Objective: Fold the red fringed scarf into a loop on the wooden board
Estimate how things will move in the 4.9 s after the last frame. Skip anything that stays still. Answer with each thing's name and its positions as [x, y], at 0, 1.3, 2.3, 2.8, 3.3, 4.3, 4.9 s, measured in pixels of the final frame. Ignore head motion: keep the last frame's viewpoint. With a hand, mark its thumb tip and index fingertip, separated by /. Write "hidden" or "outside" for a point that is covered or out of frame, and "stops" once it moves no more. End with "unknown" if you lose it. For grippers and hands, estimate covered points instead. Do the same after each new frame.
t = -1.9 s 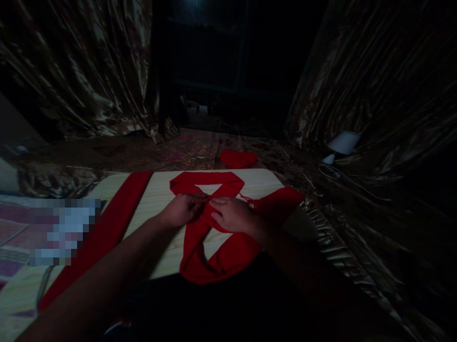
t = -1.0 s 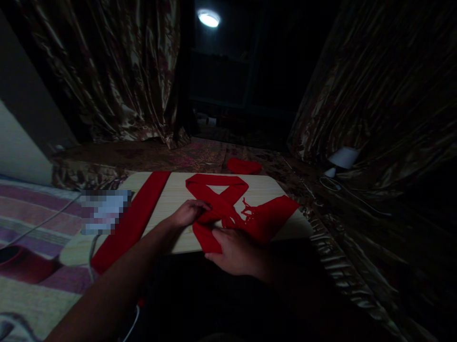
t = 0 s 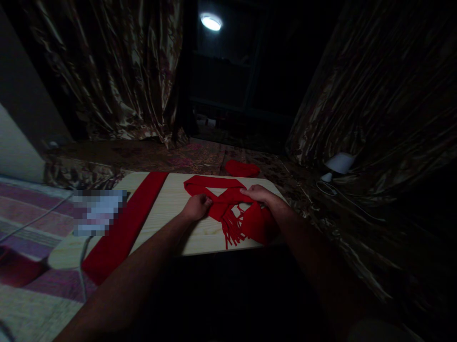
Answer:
left hand: [211, 201]/[208, 205] [208, 204]/[204, 207] [209, 202]/[203, 209] [209, 204]/[204, 209] [208, 207]/[206, 210] [213, 211]/[217, 204] [215, 212]/[216, 203]
right hand: [238, 190]/[246, 196] [272, 241]/[264, 232] [295, 170]/[288, 171] [273, 199]/[272, 197] unknown

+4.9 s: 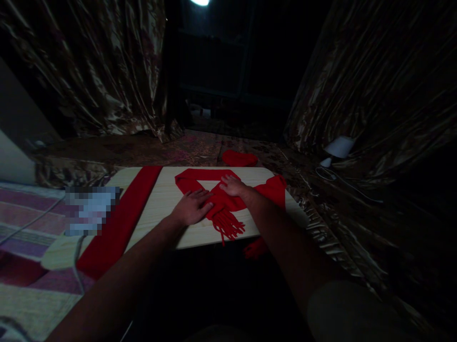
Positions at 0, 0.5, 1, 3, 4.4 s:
left hand: [212, 204]/[213, 194] [209, 203]/[212, 193] [209, 201]/[212, 197] [208, 188]/[206, 191] [202, 199]/[206, 194]
right hand: [219, 185]/[221, 178] [223, 197]/[221, 195] [224, 187]/[224, 185] [229, 213]/[226, 208] [248, 200]/[243, 197]

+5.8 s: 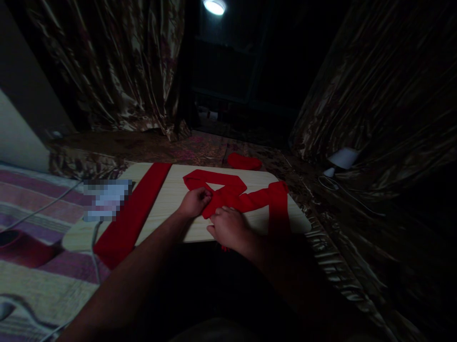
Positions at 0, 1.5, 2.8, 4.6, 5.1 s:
left hand: [210, 198]/[209, 197] [216, 200]/[213, 200] [221, 205]/[224, 195] [205, 201]/[207, 204] [224, 201]/[223, 198]
right hand: [209, 227]/[213, 223] [255, 210]/[251, 211] [240, 211]/[230, 203] [232, 205]/[225, 201] [234, 203]/[226, 197]

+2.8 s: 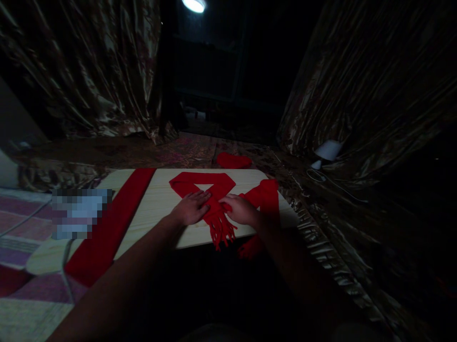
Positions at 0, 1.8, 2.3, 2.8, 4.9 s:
left hand: [209, 206]/[212, 195] [191, 204]/[192, 207] [211, 202]/[211, 199] unknown
right hand: [229, 211]/[218, 203] [221, 205]/[214, 202] [222, 203]/[214, 198] [230, 199]/[226, 198] [208, 193]/[204, 192]

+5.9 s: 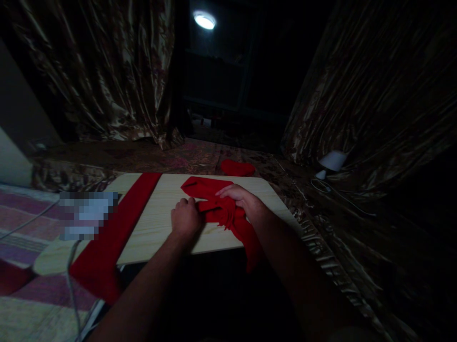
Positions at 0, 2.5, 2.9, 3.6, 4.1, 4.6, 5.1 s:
red fringed scarf: [219, 204] [216, 200] [214, 202] [207, 206] [205, 205] [204, 204] [218, 206]
left hand: [198, 211]/[193, 205] [211, 211]/[208, 201] [208, 209]/[205, 201] [175, 215]/[155, 196] [159, 195]/[158, 187] unknown
right hand: [219, 199]/[217, 195] [238, 185]/[239, 182] [237, 189]/[237, 184] [208, 215]/[210, 201] [207, 215]/[210, 201] [212, 209]/[208, 208] [235, 223]/[216, 207]

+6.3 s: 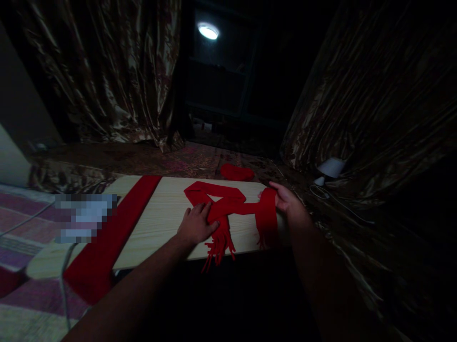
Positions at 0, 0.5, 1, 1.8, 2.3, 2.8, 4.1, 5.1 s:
left hand: [217, 222]/[210, 203] [216, 222]/[209, 204] [216, 222]/[208, 203] [217, 222]/[208, 204] [216, 223]/[208, 204] [216, 224]/[213, 205] [215, 223]/[208, 206] [209, 227]/[205, 208]
right hand: [269, 183]/[264, 185] [275, 185]/[275, 185] [235, 208]/[232, 206] [256, 200]/[253, 200] [256, 191]/[262, 194] [252, 177]/[255, 181] [268, 200]/[267, 194] [262, 188]/[261, 190]

